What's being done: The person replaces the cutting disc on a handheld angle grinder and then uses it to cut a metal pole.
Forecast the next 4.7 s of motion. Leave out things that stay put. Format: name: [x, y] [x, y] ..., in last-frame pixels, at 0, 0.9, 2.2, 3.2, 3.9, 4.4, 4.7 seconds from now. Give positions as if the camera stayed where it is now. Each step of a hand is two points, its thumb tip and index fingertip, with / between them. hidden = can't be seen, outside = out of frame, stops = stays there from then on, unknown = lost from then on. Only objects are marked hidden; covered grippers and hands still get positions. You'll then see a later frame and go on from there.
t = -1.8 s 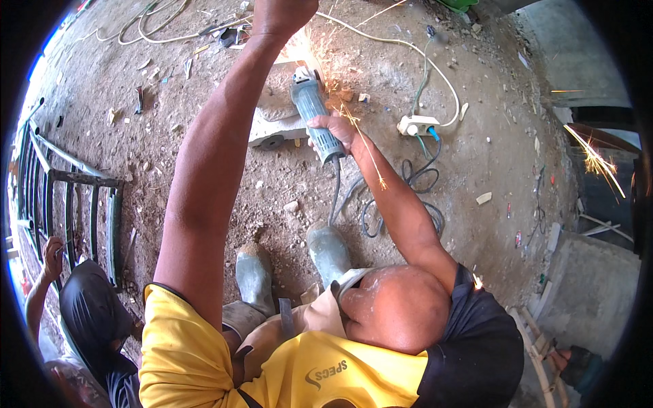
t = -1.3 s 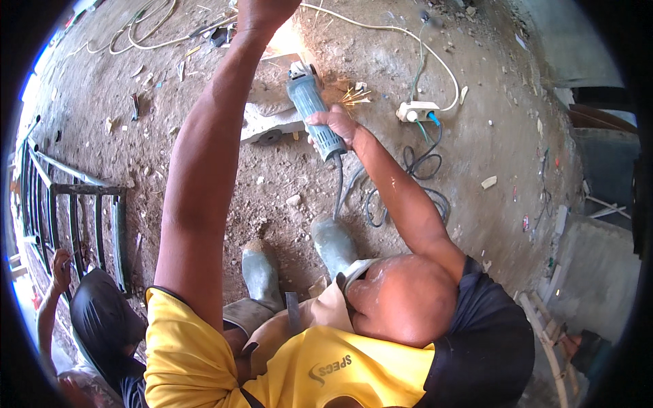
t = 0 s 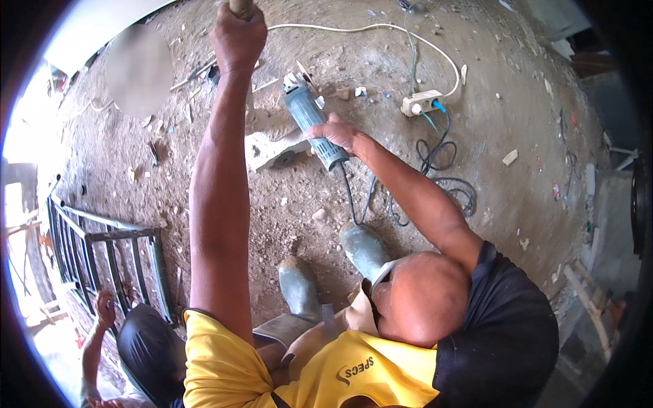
blue angle grinder: [311, 119] [309, 111] [366, 97] [331, 118] [309, 120] stops
hoe with long pole handle: [250, 98] [206, 83] [251, 76] [254, 93] [247, 96] [251, 103] [252, 104]
left hand: [257, 5]/[240, 10] [249, 5]/[230, 6] [268, 13]/[257, 12] [260, 10]/[244, 17] [252, 7]/[232, 15] [252, 3]/[238, 11] [252, 3]/[237, 9]
right hand: [308, 134]/[308, 133] [306, 138]/[302, 136] [361, 104]/[354, 107] [331, 137]/[328, 133] [307, 136]/[306, 130] stops

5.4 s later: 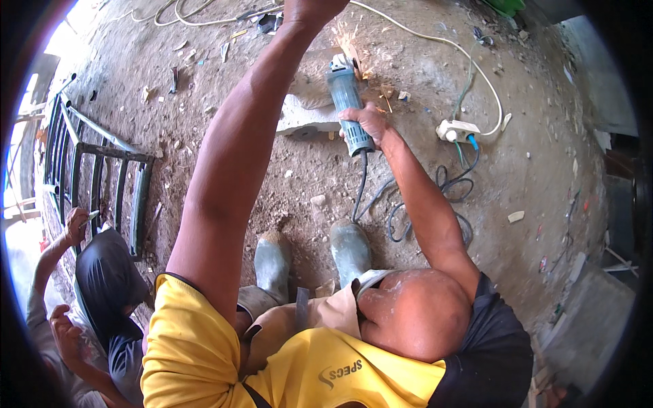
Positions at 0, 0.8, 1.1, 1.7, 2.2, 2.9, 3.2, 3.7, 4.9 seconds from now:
right hand: [341, 114]/[340, 113] [345, 113]/[344, 115] [345, 113]/[343, 116] [347, 119]/[346, 121] stops

